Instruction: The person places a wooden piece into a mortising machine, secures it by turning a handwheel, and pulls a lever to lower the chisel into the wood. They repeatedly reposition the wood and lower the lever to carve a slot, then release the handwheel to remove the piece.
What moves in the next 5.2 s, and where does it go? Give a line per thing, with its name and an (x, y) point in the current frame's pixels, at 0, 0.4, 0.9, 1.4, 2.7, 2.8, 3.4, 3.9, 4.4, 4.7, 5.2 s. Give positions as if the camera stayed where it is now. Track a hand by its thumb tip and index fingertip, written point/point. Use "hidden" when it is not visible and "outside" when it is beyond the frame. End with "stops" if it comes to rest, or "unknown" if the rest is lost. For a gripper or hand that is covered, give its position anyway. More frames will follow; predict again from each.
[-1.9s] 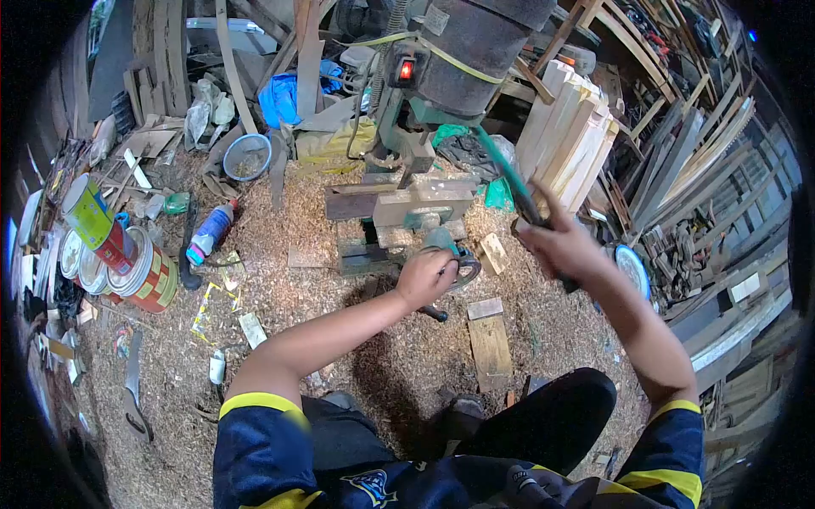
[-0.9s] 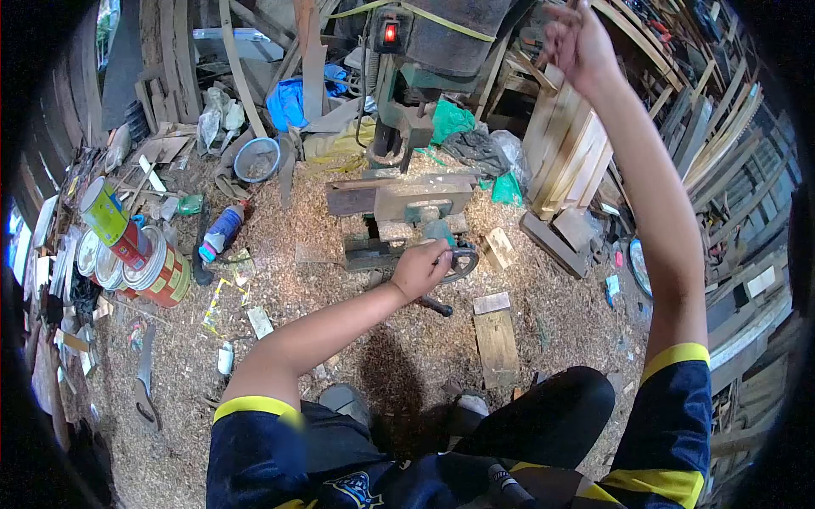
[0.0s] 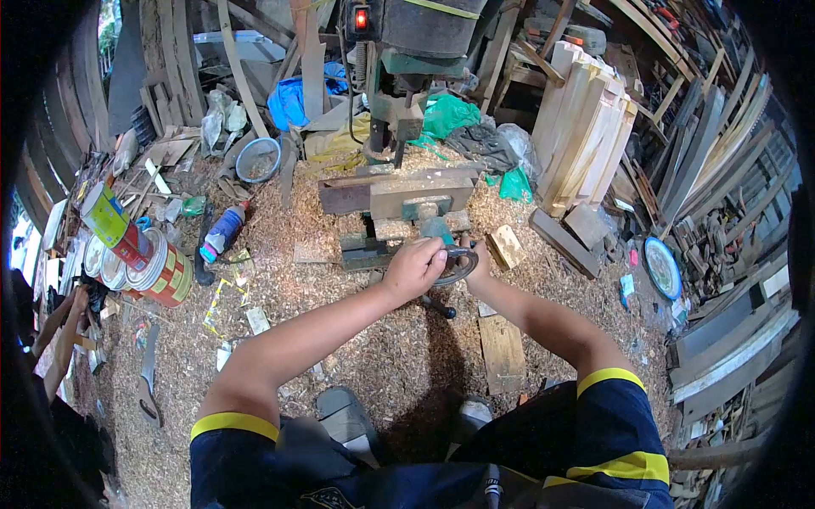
green machine lever with black grip: (488, 25) (488, 25) (488, 25) hidden (464, 155) (473, 161) (468, 171) (466, 186) (479, 191) (546, 103) (514, 6)
right hand: (459, 233)/(465, 249) (469, 233)/(450, 240) (540, 102)/(529, 109) unknown

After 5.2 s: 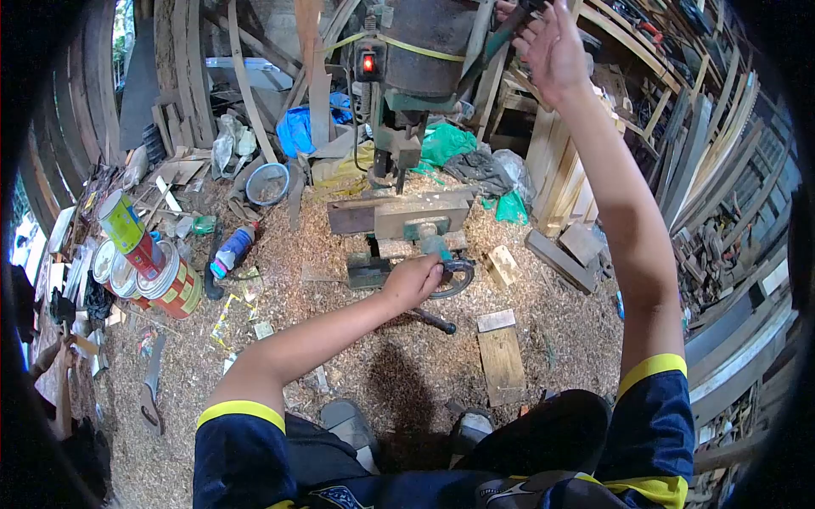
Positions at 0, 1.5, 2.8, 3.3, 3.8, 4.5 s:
green machine lever with black grip: (498, 41) hidden (467, 86) (467, 86) (499, 43) (509, 70)
metal handle with black ball knob: (436, 322) (419, 311) (426, 314) (446, 313) stops
left hand: (441, 268)/(435, 268) (434, 278)/(424, 273) (431, 280)/(421, 275) (453, 260)/(443, 264) stops
right hand: (567, 3)/(526, 3) (429, 313)/(437, 322) (437, 315)/(444, 320) (563, 73)/(547, 77) outside outside/(603, 34)

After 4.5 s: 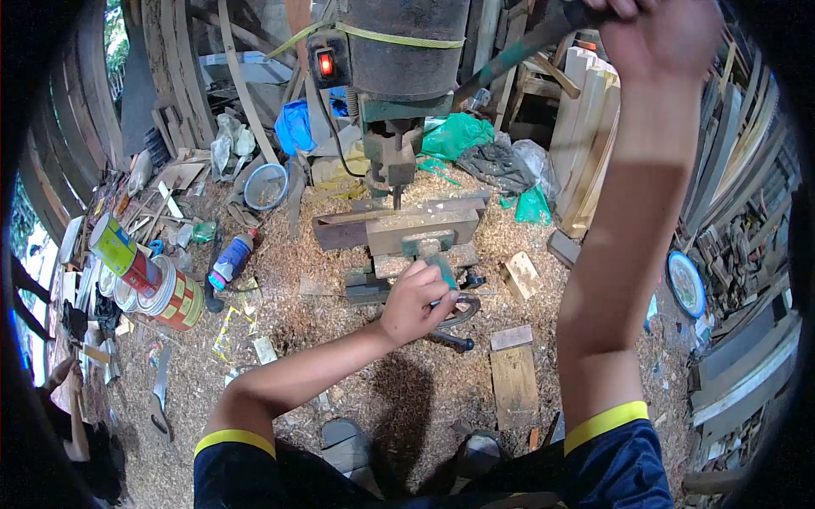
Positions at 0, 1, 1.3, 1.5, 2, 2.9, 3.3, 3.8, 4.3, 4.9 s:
green machine lever with black grip: (525, 48) (491, 140) (491, 149) (511, 164) (508, 181) (490, 218) (482, 201) outside outside (453, 30)
left hand: (453, 294)/(439, 300) (444, 302)/(436, 300) (438, 300)/(431, 296) (439, 298)/(431, 295) (439, 301)/(430, 296) (426, 289)/(425, 289) (440, 295)/(434, 299) stops

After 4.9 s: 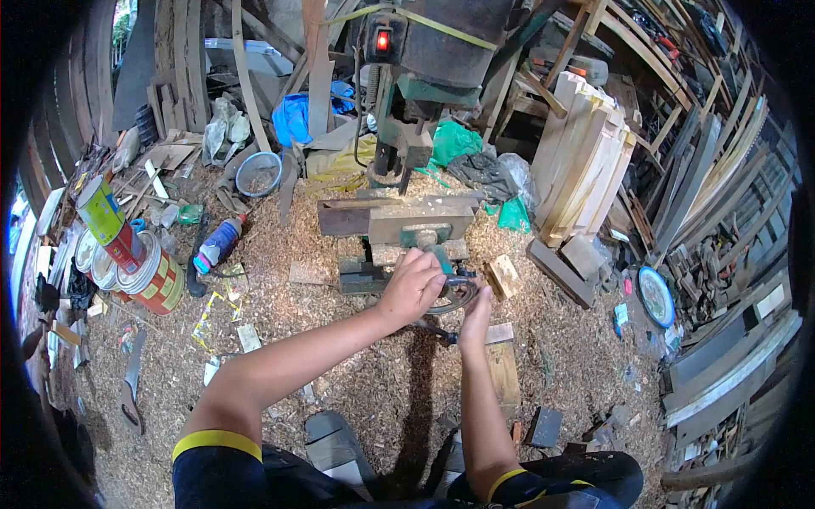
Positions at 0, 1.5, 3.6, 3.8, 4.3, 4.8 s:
green machine lever with black grip: (520, 36) (520, 36) hidden (547, 66) (560, 84) (558, 133)
metal handle with black ball knob: (437, 331) (418, 323) (446, 324) stops
right hand: (493, 286)/(469, 283) (418, 322)/(436, 329) unknown

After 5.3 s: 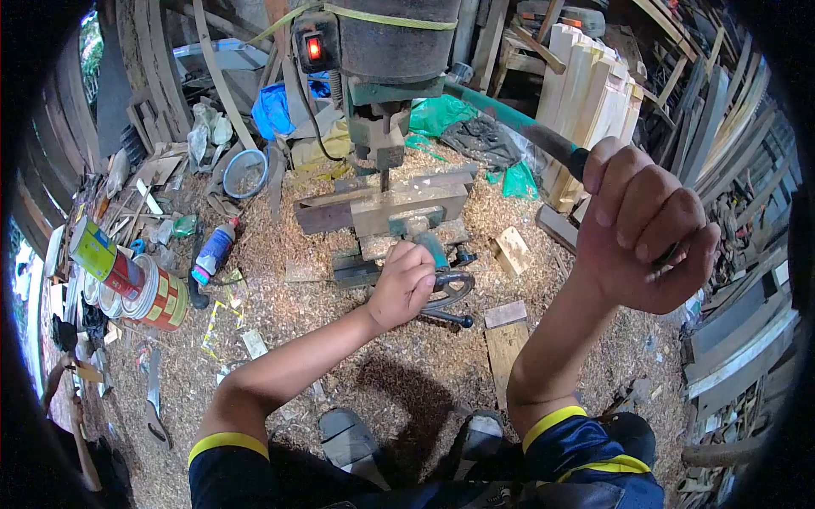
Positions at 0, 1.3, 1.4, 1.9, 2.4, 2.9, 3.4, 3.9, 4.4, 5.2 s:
green machine lever with black grip: (535, 132) (503, 175) (490, 169) (475, 179) (483, 168) (492, 171) (510, 41) outside (478, 5) (478, 5)
metal handle with black ball knob: (447, 317) (447, 317) (447, 317) (447, 317) (447, 317) (447, 317) (447, 317) (447, 317) (425, 315) (421, 316)
left hand: (437, 275)/(426, 279) (436, 283)/(430, 279) (434, 279)/(430, 277) (436, 279)/(422, 282) (436, 277)/(426, 279) (438, 274)/(423, 279) (441, 267)/(435, 272) (442, 271)/(433, 275) (422, 297)/(413, 286) (421, 296)/(408, 287)
right hand: (715, 221)/(647, 259) (627, 340)/(570, 339) (627, 324)/(570, 326) (599, 340)/(550, 337) (610, 335)/(553, 329) (621, 320)/(557, 321) unknown

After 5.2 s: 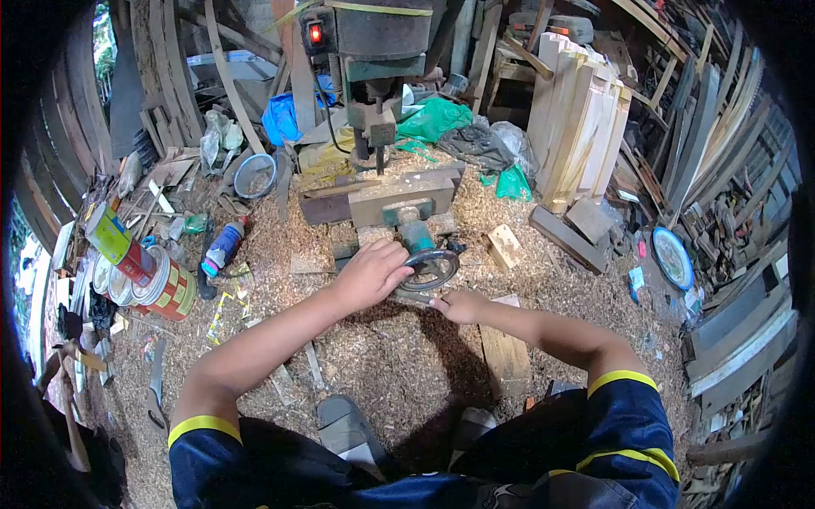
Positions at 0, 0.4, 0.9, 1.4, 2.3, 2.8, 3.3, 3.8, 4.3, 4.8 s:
green machine lever with black grip: (447, 25) (447, 25) (447, 25) (447, 25) (470, 33) (490, 40) (489, 76) (490, 50) (477, 79) (474, 96)
metal handle with black ball knob: (414, 299) (415, 298) (415, 297) (442, 300) stops
left hand: (411, 273)/(400, 265) (409, 274)/(397, 266) (411, 266)/(400, 258) (443, 238)/(431, 240) unknown
right hand: (430, 302)/(448, 313) (432, 302)/(451, 311) (437, 299)/(451, 309) (505, 145)/(501, 148) unknown

